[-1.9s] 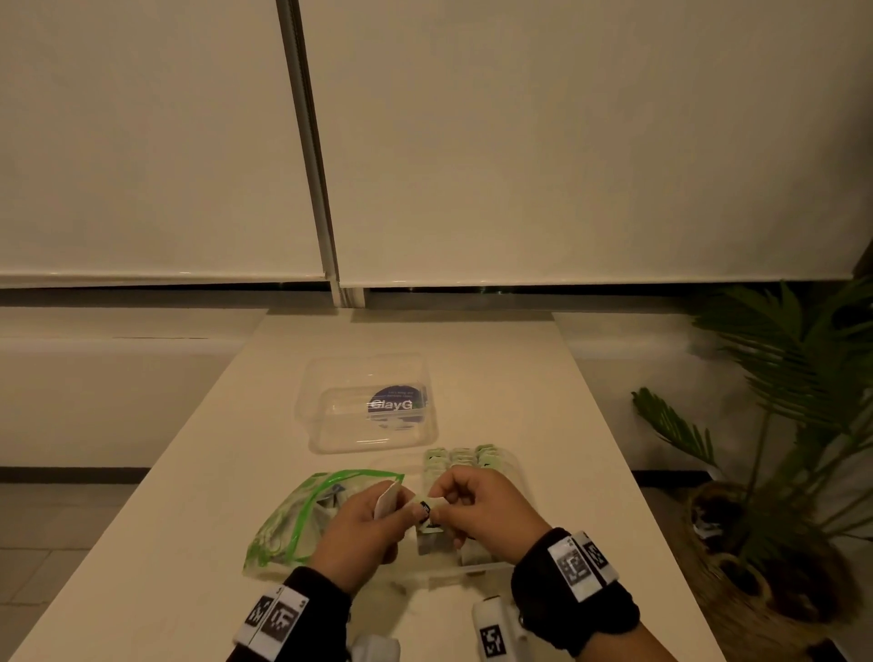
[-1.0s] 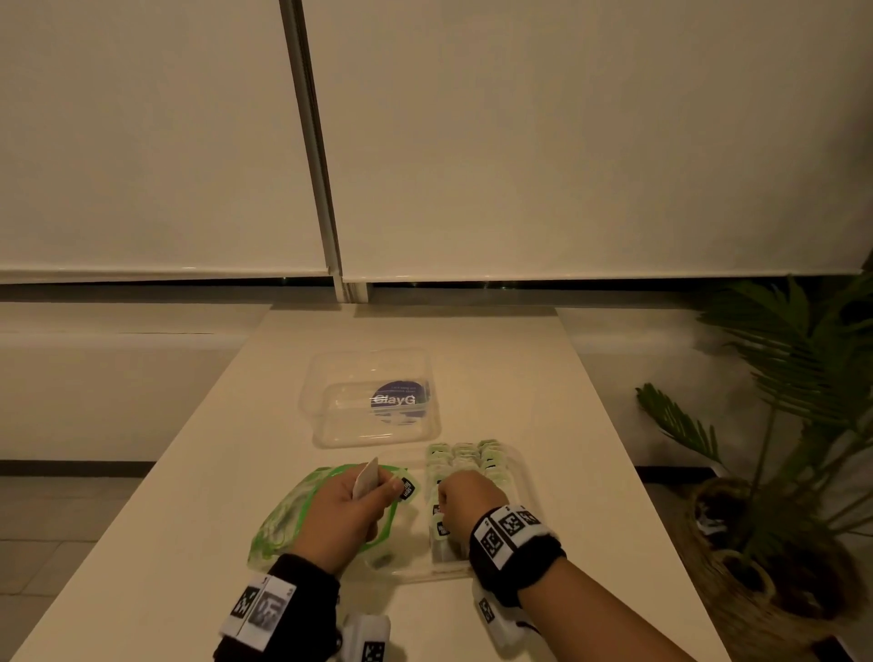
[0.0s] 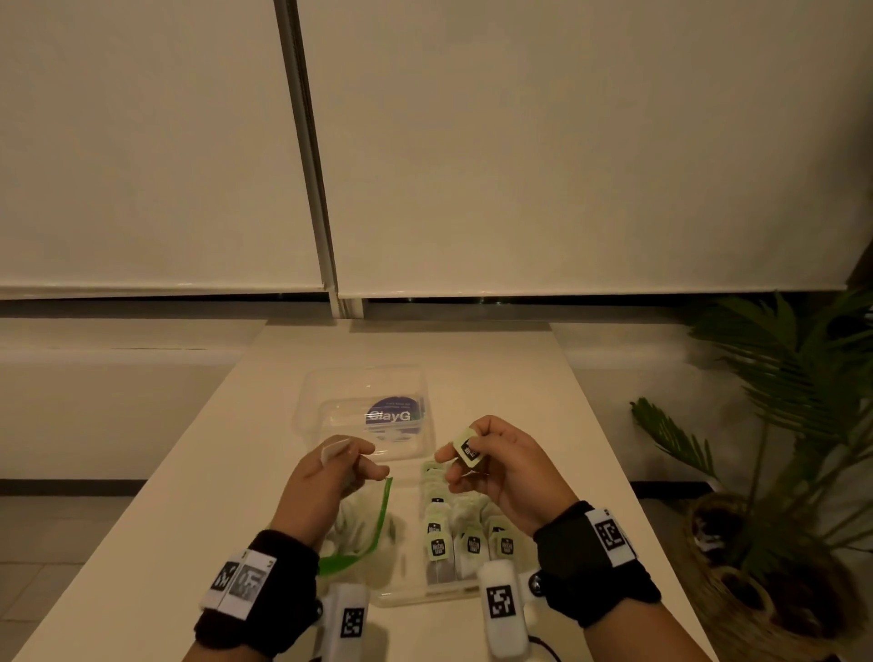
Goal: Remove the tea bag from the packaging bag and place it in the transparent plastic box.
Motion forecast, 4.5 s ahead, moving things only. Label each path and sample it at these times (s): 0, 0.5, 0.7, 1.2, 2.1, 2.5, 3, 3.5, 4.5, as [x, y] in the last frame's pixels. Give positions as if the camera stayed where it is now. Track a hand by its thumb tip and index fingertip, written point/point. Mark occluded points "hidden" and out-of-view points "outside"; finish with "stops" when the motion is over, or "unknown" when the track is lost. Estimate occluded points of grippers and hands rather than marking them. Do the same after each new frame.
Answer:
tea bag with green tag: [336, 452] [392, 472] [506, 407] [415, 519] [427, 466] [445, 489] [423, 466] [437, 479] [461, 519]
tea bag with green tag: hidden hidden hidden hidden [367, 448] [387, 473] [381, 473] [394, 487] hidden
left hand: [350, 450]/[371, 455] [402, 474]/[407, 450] [330, 422]/[354, 406] [463, 537]/[475, 507] [415, 456]/[406, 461] [440, 480]/[427, 488] [412, 471]/[412, 484] [433, 491]/[427, 490] [442, 575]/[441, 572]
right hand: [469, 444]/[472, 446] [482, 403]/[480, 403] [505, 400]/[502, 402] [490, 385]/[486, 392] [456, 545]/[466, 546] [442, 440]/[417, 438] [433, 450]/[425, 449] [449, 500]/[428, 490] [466, 496]/[453, 498]

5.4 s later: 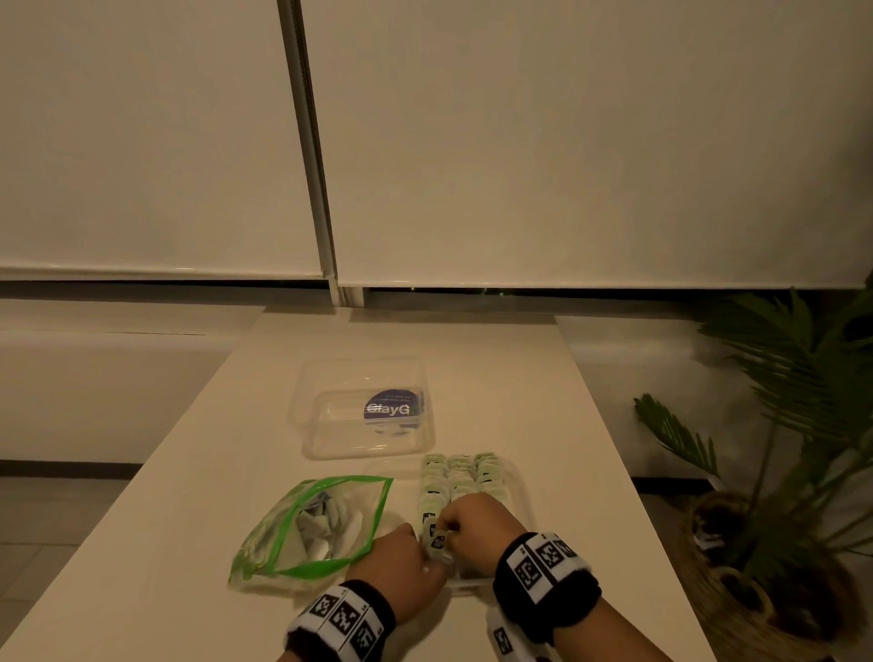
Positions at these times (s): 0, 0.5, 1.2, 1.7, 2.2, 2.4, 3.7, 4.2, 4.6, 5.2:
green zip packaging bag: [314, 532] [314, 532] [314, 532] [277, 509] [288, 537] stops
tea bag with green tag: [435, 535] [427, 543] [444, 580] stops
tea bag with green tag: hidden hidden [413, 556] [370, 504] [427, 516] [441, 509] [450, 552] [450, 539] [455, 537] [444, 499]
left hand: [446, 559]/[420, 569] [429, 555]/[415, 556] [426, 542]/[416, 553] [380, 503]/[389, 500] [442, 532]/[431, 452] [447, 556]/[453, 449] [439, 496]/[440, 500] [439, 497]/[453, 501] [439, 505]/[451, 500] [447, 505]/[430, 478]
right hand: [456, 533]/[436, 533] [454, 533]/[432, 526] [535, 532]/[535, 512] [538, 540]/[536, 519] [463, 526]/[459, 507] [445, 519]/[441, 519] [449, 536]/[457, 536] [461, 517]/[473, 527] [466, 512]/[469, 528] [458, 471]/[451, 495]

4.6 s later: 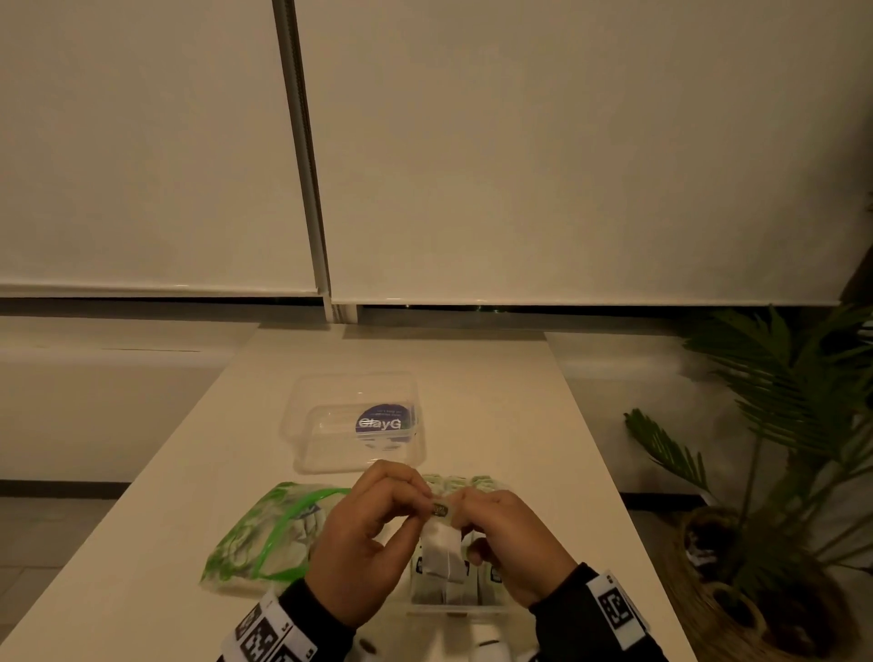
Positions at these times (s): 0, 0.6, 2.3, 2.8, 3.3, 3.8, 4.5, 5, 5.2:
green zip packaging bag: [273, 534] [273, 534] [290, 526] [290, 524] [290, 522] [290, 520] [272, 551] stops
tea bag with green tag: [442, 546] [432, 509] [400, 488] stops
bunch of tea bags: hidden hidden hidden hidden hidden [351, 467] [477, 385] [423, 497] [412, 521]
left hand: [424, 510]/[435, 505] [432, 512]/[417, 487] [295, 526]/[292, 518] unknown
right hand: [452, 520]/[453, 534] [444, 479]/[437, 503] [333, 523]/[315, 534] unknown

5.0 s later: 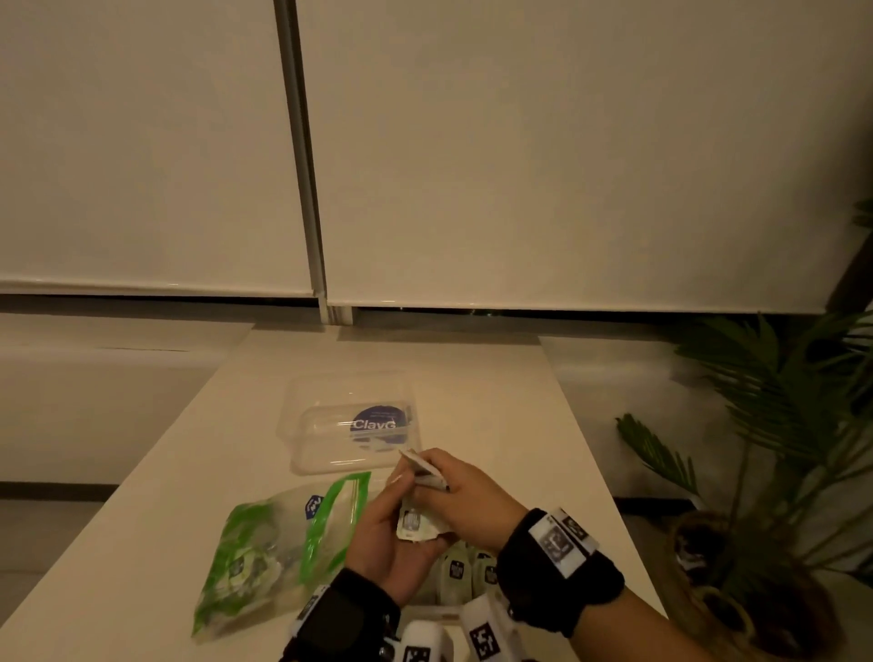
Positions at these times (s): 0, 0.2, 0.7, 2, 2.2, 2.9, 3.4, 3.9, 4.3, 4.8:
bunch of tea bags: [419, 498] [407, 522] [398, 561] [379, 533] [393, 571] [364, 551] [353, 531] [321, 543] [325, 553] [355, 563]
tea bag with green tag: hidden hidden [439, 441] [461, 484] [463, 465] [440, 501] [399, 496] [389, 484] [398, 502] [390, 508]
left hand: [414, 471]/[435, 455] [408, 488]/[426, 481] [422, 528]/[426, 515] [432, 517]/[434, 518] [445, 565]/[449, 566] [408, 508]/[426, 500] [391, 521]/[394, 524] [359, 529]/[364, 516] [373, 536]/[374, 529] [361, 487]/[387, 508]
right hand: [402, 488]/[399, 475] [389, 512]/[387, 487] [447, 429]/[422, 447] [456, 469]/[465, 479] [468, 448]/[476, 464] [437, 472]/[440, 481] [397, 469]/[395, 468] [384, 462]/[383, 463] [399, 477]/[397, 479] [371, 493]/[378, 490]

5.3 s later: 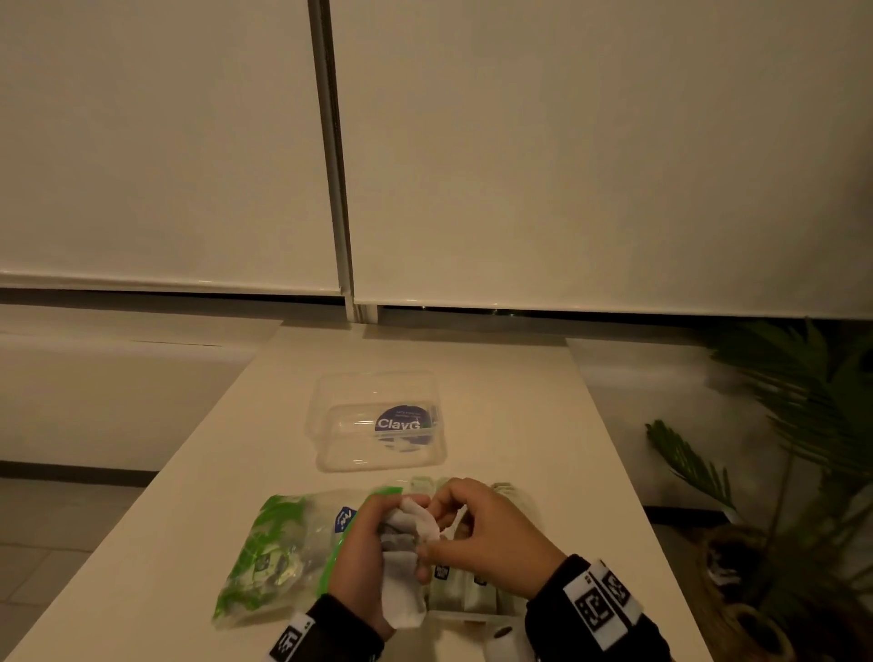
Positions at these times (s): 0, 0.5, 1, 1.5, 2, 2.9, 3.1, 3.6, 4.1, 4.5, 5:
bunch of tea bags: [404, 557] [398, 529] [394, 534] [353, 558] [359, 566] [401, 569] [395, 600] [396, 606] [381, 604] [379, 631] [389, 640]
tea bag with green tag: [452, 525] [455, 511] [438, 497] [415, 465] [414, 508] [424, 508] stops
tea bag with green tag: hidden hidden hidden hidden hidden [422, 507] [452, 482] [461, 496] [434, 527] [464, 465] [464, 494]
left hand: [408, 497]/[430, 499] [444, 519]/[431, 499] [428, 517]/[440, 525] [372, 513]/[385, 507] [373, 516]/[388, 517] [409, 473]/[430, 487] [424, 509]/[426, 508] [434, 512]/[438, 526] [436, 510]/[435, 531] [421, 549]/[425, 553] [429, 584]/[449, 583]
right hand: [421, 547]/[434, 528] [474, 481]/[466, 460] [437, 481]/[439, 477] [425, 459]/[428, 466] [418, 498]/[417, 493] [414, 515]/[429, 520] [454, 485]/[453, 485] [468, 499]/[458, 478] [423, 529]/[421, 542] [474, 461]/[485, 468] [470, 463]/[470, 471]

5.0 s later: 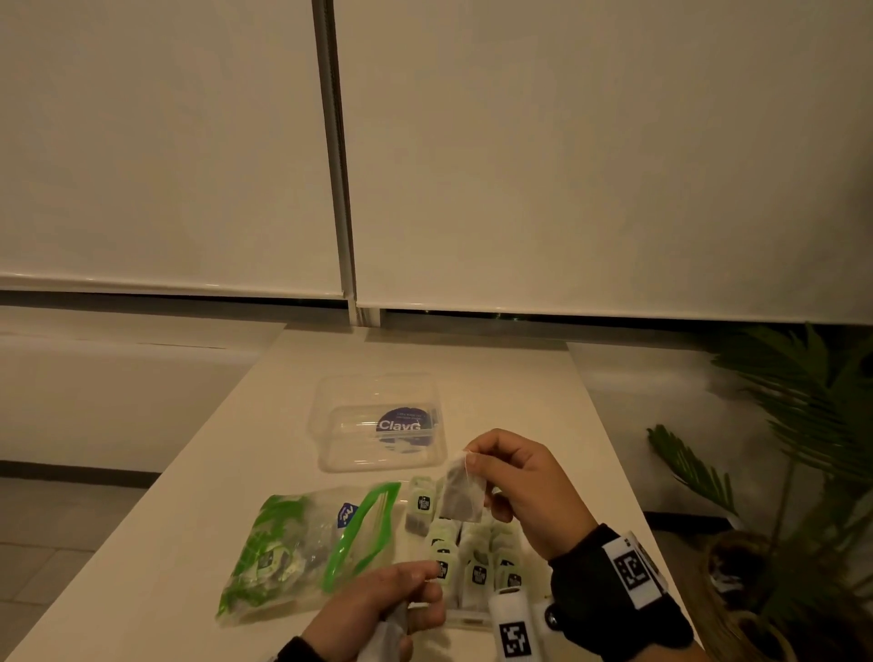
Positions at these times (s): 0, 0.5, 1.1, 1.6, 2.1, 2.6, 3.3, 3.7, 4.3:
bunch of tea bags: [387, 633] [409, 618] [407, 632] hidden hidden hidden [360, 607] [411, 533] hidden
tea bag with green tag: [461, 490] [456, 489] [458, 490] [441, 531] [434, 516] [418, 520] [414, 505] stops
tea bag with green tag: hidden hidden hidden hidden hidden hidden hidden [435, 537] [459, 523]
left hand: [426, 579]/[446, 579] [447, 523]/[478, 554] [454, 573]/[472, 569] [433, 495]/[432, 484] [415, 504]/[427, 491] [420, 535]/[424, 550] [395, 527]/[406, 530] [421, 492]/[427, 481] [459, 546]/[452, 546]
right hand: [468, 460]/[467, 468] [460, 457]/[458, 467] [461, 459]/[459, 468] [443, 513]/[445, 532] [444, 509]/[442, 504] [427, 499]/[420, 497] [426, 472]/[417, 471] [416, 565]/[424, 533] [472, 500]/[457, 477]

